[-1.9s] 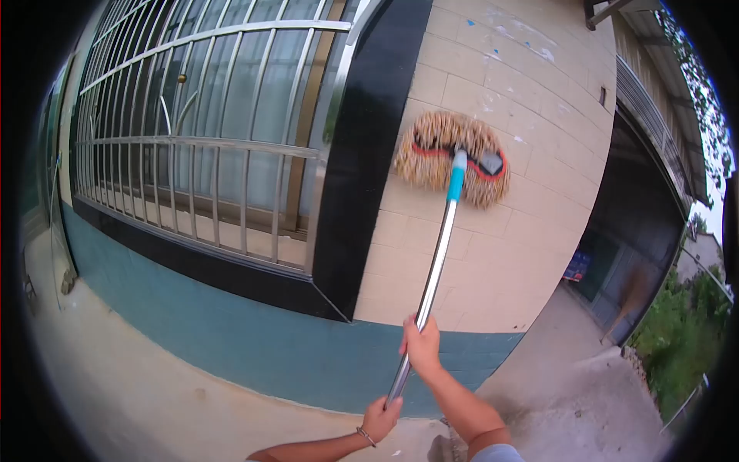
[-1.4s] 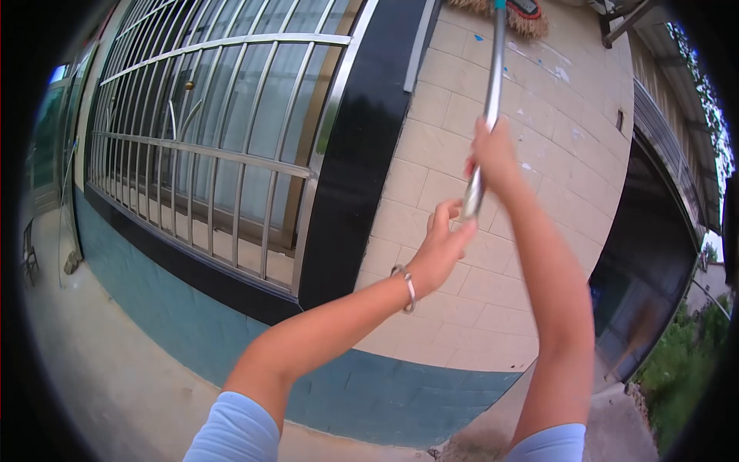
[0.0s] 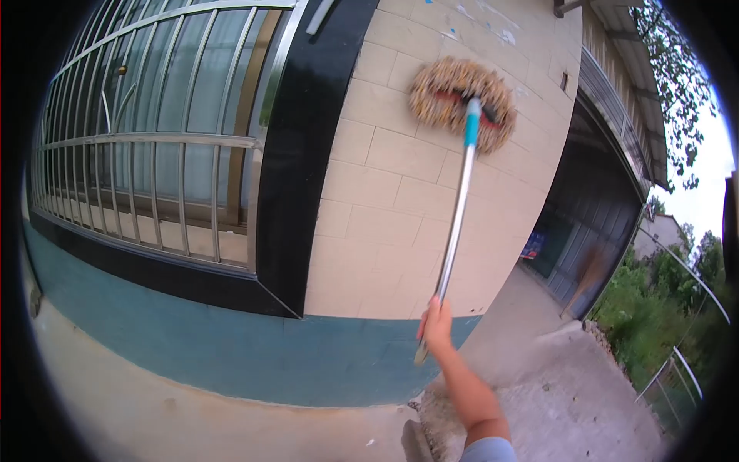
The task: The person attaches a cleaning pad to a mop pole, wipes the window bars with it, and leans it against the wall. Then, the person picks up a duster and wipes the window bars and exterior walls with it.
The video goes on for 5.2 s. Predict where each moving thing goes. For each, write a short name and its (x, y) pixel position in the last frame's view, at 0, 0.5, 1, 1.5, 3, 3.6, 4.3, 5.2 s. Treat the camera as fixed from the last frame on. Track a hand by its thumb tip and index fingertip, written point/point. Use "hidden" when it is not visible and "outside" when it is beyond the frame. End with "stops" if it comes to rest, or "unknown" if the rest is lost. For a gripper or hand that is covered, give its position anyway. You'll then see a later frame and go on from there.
long-handled duster with shaggy beige head: (471, 131) (541, 19) (540, 109) (498, 226) (551, 170) (482, 281) (581, 203) (401, 328)
right hand: (436, 297)/(432, 307) (548, 89)/(543, 107) (540, 242)/(535, 256) (466, 360)/(461, 366) (529, 292)/(525, 301) (459, 408)/(456, 413) (545, 256)/(549, 250) (372, 419)/(380, 411)

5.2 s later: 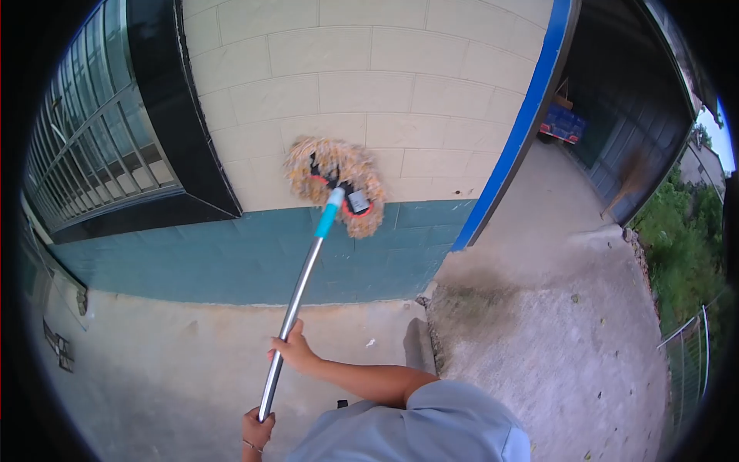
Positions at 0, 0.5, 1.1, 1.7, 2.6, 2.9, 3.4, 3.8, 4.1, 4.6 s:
long-handled duster with shaggy beige head: (327, 221) (354, 227) (464, 193) (421, 72) (253, 125) hidden (198, 45) (270, 232) (295, 276) (305, 0)
left hand: (275, 415)/(270, 423) (296, 414)/(290, 421) (323, 349)/(312, 355) (303, 333)/(290, 338) (298, 374)/(295, 383) (223, 257)/(219, 278) (276, 313)/(272, 323) (329, 408)/(328, 415) (334, 425)/(331, 429) (318, 320)/(312, 329)
right hand: (273, 337)/(288, 328) (303, 340)/(317, 330) (381, 272)/(391, 264) (329, 215)/(345, 207) (251, 280)/(266, 268) (176, 77)/(196, 62) (210, 202)/(220, 181) (283, 340)/(291, 327) (302, 364)/(310, 355) (285, 181)/(296, 167)

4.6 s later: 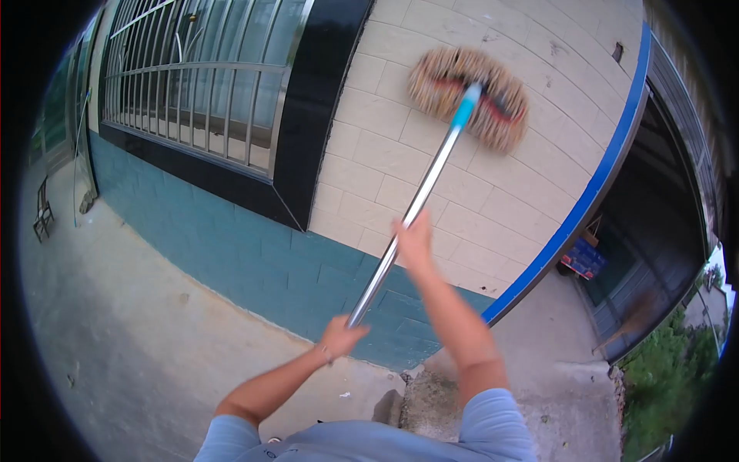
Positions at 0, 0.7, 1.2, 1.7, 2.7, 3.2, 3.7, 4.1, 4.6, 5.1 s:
long-handled duster with shaggy beige head: (463, 113) (397, 197) (381, 312) (468, 311) (406, 314) (453, 327) (349, 303) (352, 305) (361, 326) (393, 323)
left hand: (367, 331)/(357, 337) (324, 373)/(316, 382) (271, 408)/(265, 410) (351, 356)/(342, 353) (298, 385)/(299, 380) (366, 364)/(365, 360) (286, 404)/(283, 399) (303, 440)/(294, 441) (351, 398)/(343, 404) (341, 422)/(332, 425)
right hand: (396, 221)/(407, 216) (343, 291)/(352, 286) (318, 357)/(317, 357) (409, 329)/(407, 331) (353, 343)/(352, 344) (413, 343)/(414, 346) (309, 341)/(310, 344) (317, 353)/(323, 358) (338, 353)/(339, 358) (356, 367)/(355, 369)

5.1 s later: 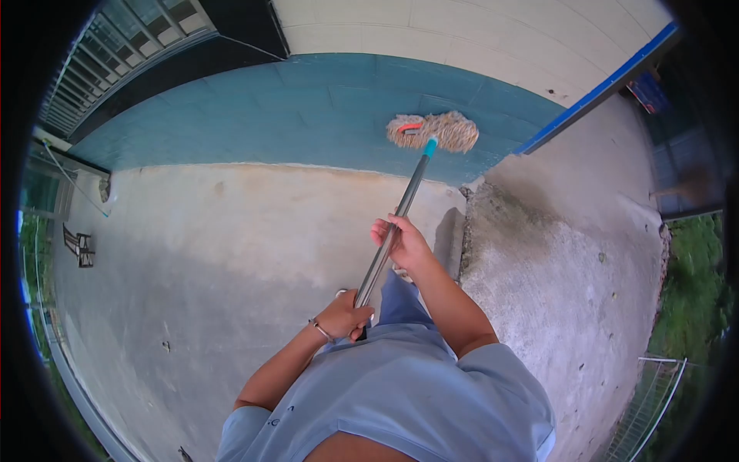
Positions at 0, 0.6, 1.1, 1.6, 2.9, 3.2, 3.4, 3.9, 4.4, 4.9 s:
long-handled duster with shaggy beige head: (430, 148) (473, 152) (447, 156) (325, 142) (271, 129) (299, 132) (283, 127) (187, 119) (263, 117) (278, 118)
left hand: (374, 310)/(363, 316) (451, 218)/(445, 222) (431, 198)/(427, 203) (349, 211)/(347, 218) (241, 308)/(240, 311) (262, 250)/(260, 256) (237, 255)/(238, 259) (175, 295)/(163, 294) (197, 289)/(198, 294) (217, 293)/(222, 300)
right hand: (390, 217)/(390, 219) (442, 189)/(448, 194) (424, 184)/(430, 187) (328, 187)/(337, 189) (269, 221)/(265, 226) (299, 179)/(292, 186) (294, 164)/(287, 173) (183, 172)/(187, 175) (241, 182)/(242, 185) (255, 195)/(258, 196)

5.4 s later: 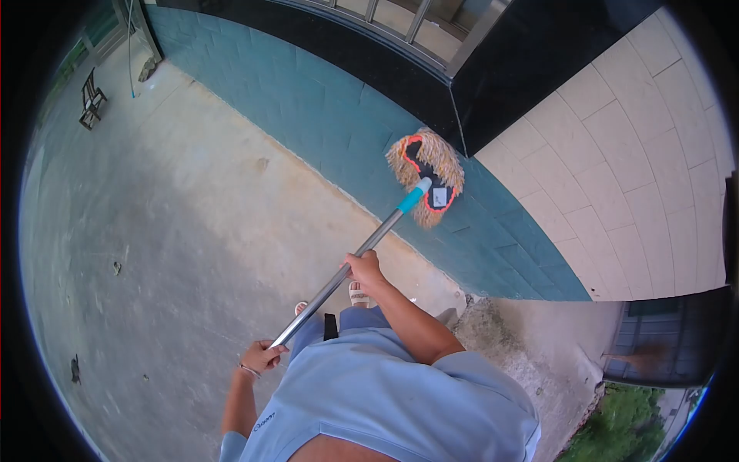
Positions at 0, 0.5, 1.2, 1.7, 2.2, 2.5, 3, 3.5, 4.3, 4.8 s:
long-handled duster with shaggy beige head: (411, 200) (358, 154) (449, 222) (555, 178) (505, 203) (457, 221) (400, 190) (390, 188) (400, 223) (414, 238)
left hand: (284, 348)/(284, 353) (291, 343)/(284, 348) (299, 338)/(294, 334) (334, 297)/(328, 294) (312, 304)/(306, 300) (294, 325)/(287, 317) (265, 304)/(261, 297) (310, 254)/(307, 249) (310, 308)/(307, 301) (380, 276)/(378, 275)
right hand: (345, 254)/(346, 261) (313, 232)/(319, 231) (373, 268)/(376, 268) (436, 230)/(446, 228) (415, 242)/(422, 237) (386, 257)/(388, 255) (357, 215)/(356, 223) (363, 210)/(363, 217) (352, 266)/(352, 267) (395, 264)/(396, 264)

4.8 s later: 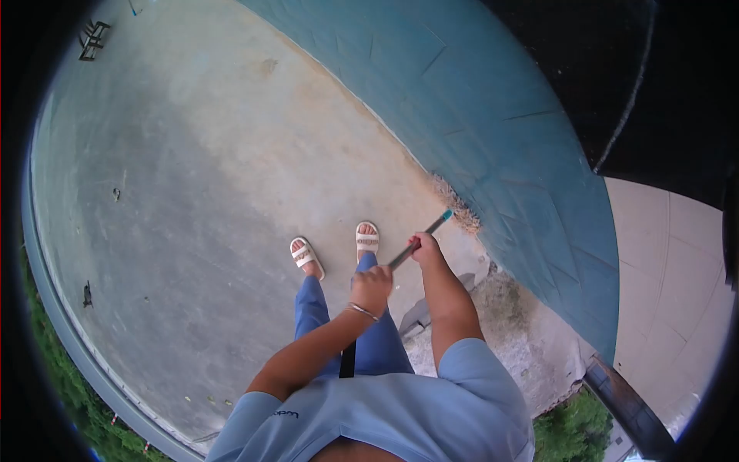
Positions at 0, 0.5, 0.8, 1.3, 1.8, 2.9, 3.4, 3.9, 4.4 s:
long-handled duster with shaggy beige head: (447, 215) (433, 223) (350, 151) (121, 198) (209, 75) (299, 86) (186, 16) (126, 11) (125, 56)
left hand: (378, 279)/(376, 276) (289, 325)/(282, 320) (224, 340)/(215, 336) (153, 366)/(141, 365) (130, 273)/(124, 266) (162, 247)/(155, 235) (112, 275)/(101, 271) (102, 278)/(91, 276) (135, 331)/(136, 321)
right hand: (413, 234)/(414, 235) (358, 253)/(358, 256) (262, 254)/(266, 253) (176, 270)/(178, 272) (213, 151)/(210, 156) (233, 172)/(234, 176) (129, 174)/(128, 177) (112, 138)/(112, 143) (115, 182)/(122, 200)

